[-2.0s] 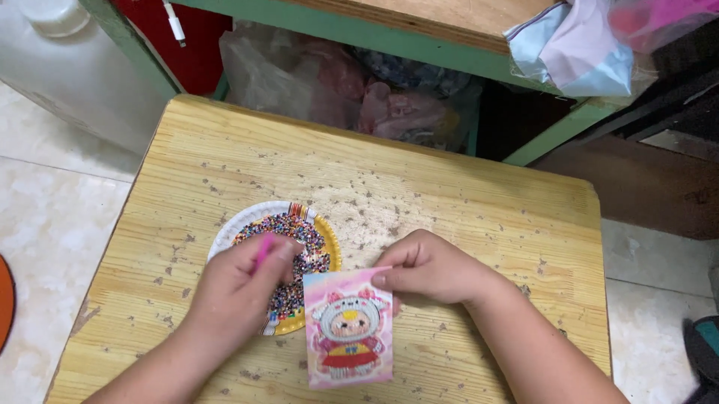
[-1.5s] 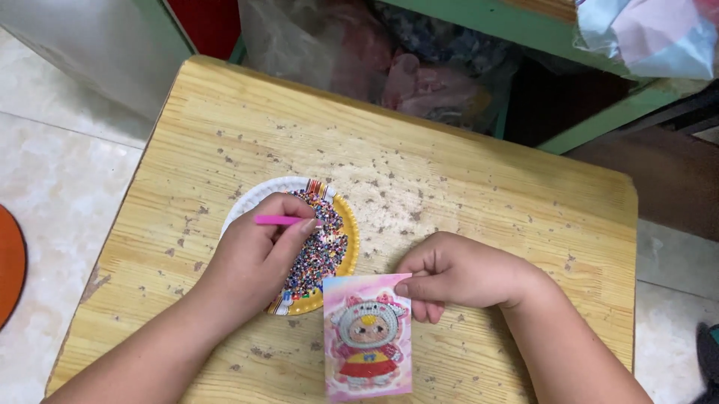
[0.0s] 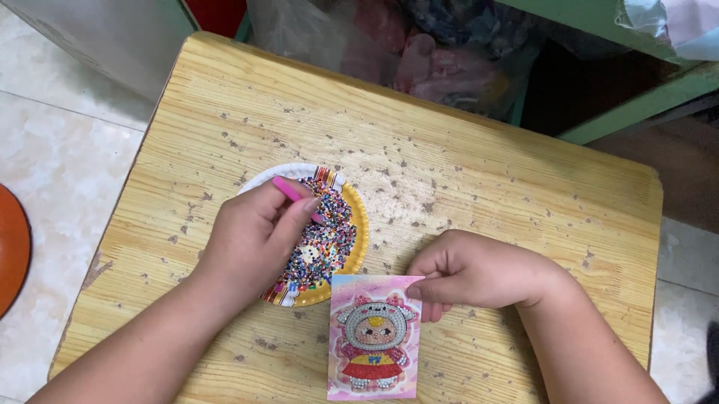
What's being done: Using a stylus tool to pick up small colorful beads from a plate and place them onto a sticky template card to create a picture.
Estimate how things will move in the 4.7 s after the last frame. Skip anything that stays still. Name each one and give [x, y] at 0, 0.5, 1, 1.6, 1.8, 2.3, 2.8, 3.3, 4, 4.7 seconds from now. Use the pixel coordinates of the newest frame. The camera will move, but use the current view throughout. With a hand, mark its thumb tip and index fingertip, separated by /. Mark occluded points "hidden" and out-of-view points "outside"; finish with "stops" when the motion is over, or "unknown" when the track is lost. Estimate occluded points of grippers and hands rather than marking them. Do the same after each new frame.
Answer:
pink stylus pen: [299, 200] [302, 202] [302, 202] [281, 210] [299, 234] [330, 273] [351, 290] [363, 300] stops
pink cartoon template card: [374, 337] [374, 336] [373, 335] [364, 310] [365, 303] [363, 299] stops
left hand: [307, 195]/[315, 205] [312, 199]/[320, 204] [313, 198]/[320, 205] [298, 223]/[308, 210] [312, 243]/[323, 233] [349, 281]/[356, 273] [367, 297]/[377, 282] [382, 302]/[389, 285] stops
right hand: [413, 296]/[404, 307] [413, 295]/[402, 305] [412, 292]/[405, 306] [399, 265]/[400, 287] [398, 257]/[391, 274] [397, 254]/[393, 272] [398, 254]/[398, 274] [399, 254]/[401, 275] stops

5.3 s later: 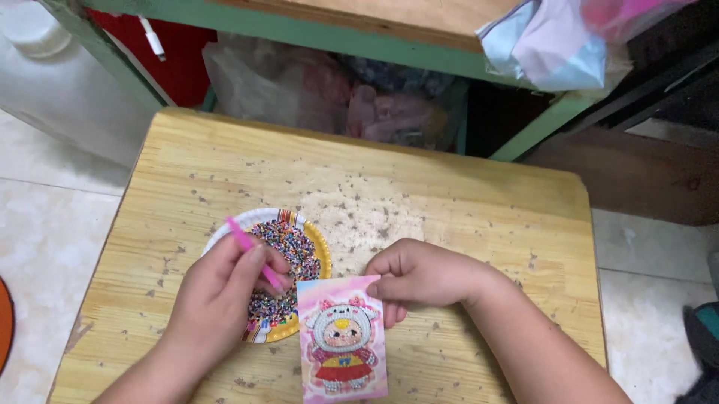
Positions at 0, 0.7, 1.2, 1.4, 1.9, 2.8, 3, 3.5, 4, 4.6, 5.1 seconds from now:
pink stylus pen: [257, 257] [280, 269] [267, 258] [279, 276] [264, 254] [238, 240] [213, 225] [213, 232] [271, 247] stops
pink cartoon template card: [343, 339] [347, 344] [347, 345] [347, 344] [346, 344] [348, 344] [348, 342] [353, 350] stops
left hand: [258, 249]/[281, 265] [285, 260]/[301, 280] [271, 250]/[288, 270] [285, 264]/[291, 286] [268, 246]/[286, 268] [239, 224]/[259, 251] [205, 206]/[235, 230] [210, 215]/[237, 241] [278, 242]/[290, 245] [275, 237]/[284, 237] [282, 240]/[291, 242]
right hand: [368, 293]/[364, 307] [371, 297]/[368, 310] [373, 295]/[369, 310] [372, 296]/[370, 310] [371, 296]/[367, 310] [373, 295]/[372, 308] [376, 294]/[365, 305] [381, 303]/[372, 315] [385, 304]/[374, 315] stops

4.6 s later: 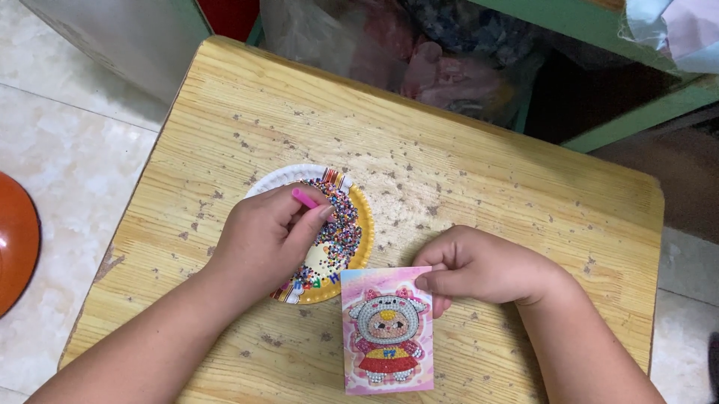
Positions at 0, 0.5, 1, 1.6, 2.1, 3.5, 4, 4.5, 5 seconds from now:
pink stylus pen: [312, 205] [317, 209] [310, 204] [326, 219] [322, 217] [319, 212] [302, 203] [312, 213] [317, 220]
left hand: [322, 200]/[330, 201] [328, 204]/[337, 208] [316, 204]/[327, 214] [335, 222]/[337, 233] [332, 219]/[335, 231] [328, 216]/[327, 231] [308, 203]/[313, 214] [321, 219]/[320, 231] [322, 224]/[325, 238]

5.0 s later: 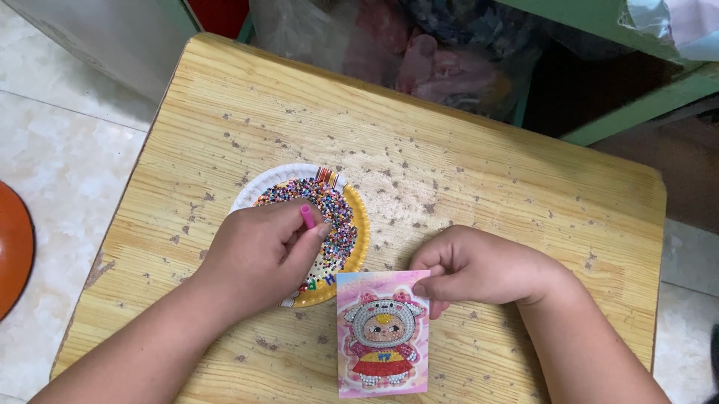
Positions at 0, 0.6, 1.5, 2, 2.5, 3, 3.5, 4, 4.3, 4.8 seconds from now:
pink stylus pen: [310, 220] [358, 312] [371, 308] [372, 303] [327, 270] [296, 237] [300, 229] [294, 217] [301, 225] [296, 216]
pink cartoon template card: [383, 333] [371, 304] [369, 305] [370, 306] [374, 320] [378, 331] stops
left hand: [315, 224]/[318, 238] [369, 312]/[383, 304] [385, 313]/[395, 298] [382, 306]/[392, 300] [346, 278]/[355, 276] [314, 231]/[313, 259] [316, 233]/[310, 268] [308, 218]/[310, 248] [315, 230]/[313, 263] [313, 228]/[315, 250]
right hand: [420, 293]/[411, 301] [406, 267]/[409, 280] [406, 268]/[406, 281] [406, 268]/[406, 281] [407, 277]/[406, 291] [410, 287]/[408, 300] stops

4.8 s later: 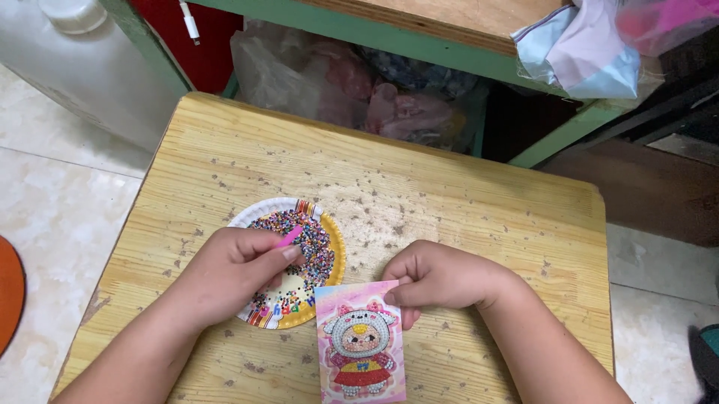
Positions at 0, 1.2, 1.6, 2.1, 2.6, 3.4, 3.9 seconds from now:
pink stylus pen: [282, 244] [280, 244] [282, 245] [280, 243] [271, 234] [248, 220] [272, 228]
left hand: [297, 253]/[300, 273] [300, 251]/[291, 275] [300, 254]/[304, 263] [299, 249]/[303, 260] [288, 240]/[299, 250] [248, 199]/[268, 225] [283, 218]/[283, 246]

